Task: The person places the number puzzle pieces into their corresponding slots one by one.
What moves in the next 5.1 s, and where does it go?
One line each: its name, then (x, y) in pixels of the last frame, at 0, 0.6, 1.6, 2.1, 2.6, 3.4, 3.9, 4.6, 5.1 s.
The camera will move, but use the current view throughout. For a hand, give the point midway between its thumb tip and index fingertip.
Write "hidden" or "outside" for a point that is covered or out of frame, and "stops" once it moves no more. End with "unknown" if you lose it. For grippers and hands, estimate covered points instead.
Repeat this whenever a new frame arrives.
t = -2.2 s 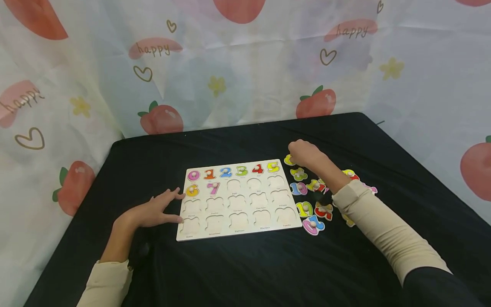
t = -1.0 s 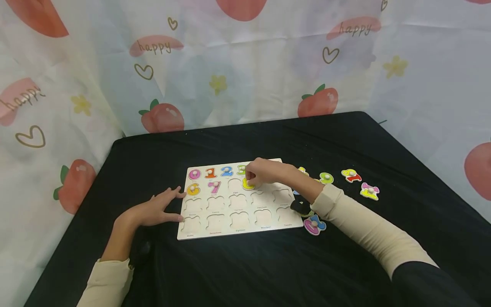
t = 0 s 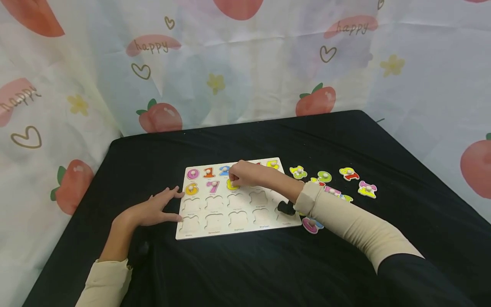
green number 9 puzzle piece: (324, 177) (324, 177) (324, 177) (324, 175) (319, 170) (267, 182) (261, 182) (259, 183) (255, 180)
right hand: (241, 184) (248, 182) (331, 168) (334, 172) (331, 169) (275, 181) (268, 181) (273, 191) (269, 191)

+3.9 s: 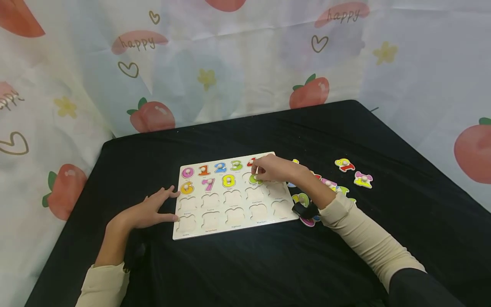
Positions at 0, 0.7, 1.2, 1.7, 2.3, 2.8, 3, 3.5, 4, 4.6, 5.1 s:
green number 9 puzzle piece: (255, 178) (253, 179) (250, 176) (245, 175) (244, 176) (249, 177) stops
right hand: (263, 177) (268, 186) (264, 186) (260, 183) (256, 185) (261, 185) (262, 183) (291, 162) (305, 159) (315, 157) (322, 164)

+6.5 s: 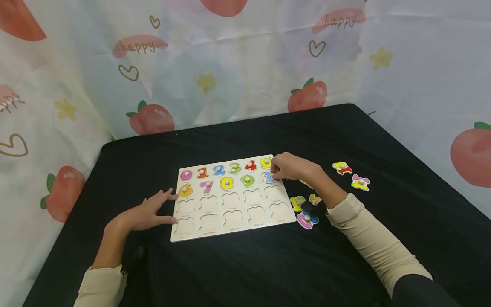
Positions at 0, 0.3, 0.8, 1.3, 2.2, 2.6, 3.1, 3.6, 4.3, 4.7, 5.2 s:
yellow and red number 11 puzzle piece: (305, 182) (305, 182) (305, 182) (308, 182) (291, 180) (270, 188) (248, 199) (220, 208) (193, 209) (187, 208) (186, 209)
right hand: (281, 177) (278, 178) (291, 174) (320, 181) (301, 179) (281, 187) (256, 196) (228, 204) (200, 208) (194, 207) (194, 210)

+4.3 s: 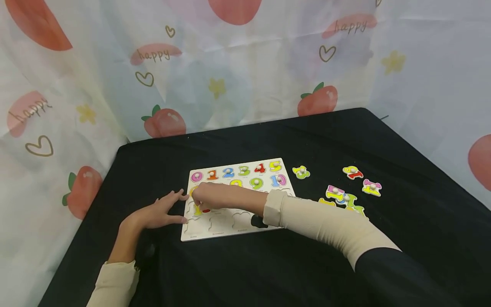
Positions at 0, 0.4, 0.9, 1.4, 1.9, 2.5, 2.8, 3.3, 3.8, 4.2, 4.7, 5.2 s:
right hand: (209, 209) (203, 208) (203, 211) (209, 203) (233, 188) (269, 170) (290, 164) (308, 166) (317, 166) (332, 164) (346, 185) (355, 199)

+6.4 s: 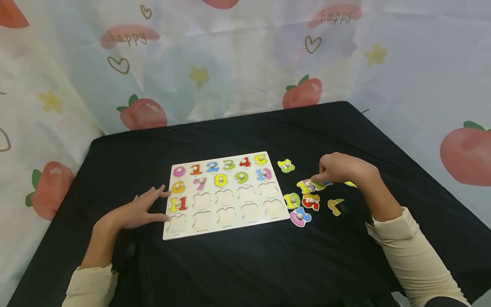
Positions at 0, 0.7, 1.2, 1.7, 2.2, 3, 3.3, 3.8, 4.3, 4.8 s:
green and blue number 12 puzzle piece: (321, 182) (282, 186) (258, 191) (239, 192) (223, 198) (203, 202) stops
right hand: (328, 181) (290, 185) (265, 188) (247, 189) (229, 195) (209, 198) (206, 198) (208, 197) (235, 184) unknown

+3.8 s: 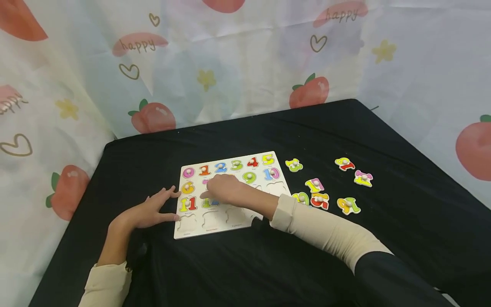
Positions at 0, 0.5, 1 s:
right hand: (217, 197) (243, 183) unknown

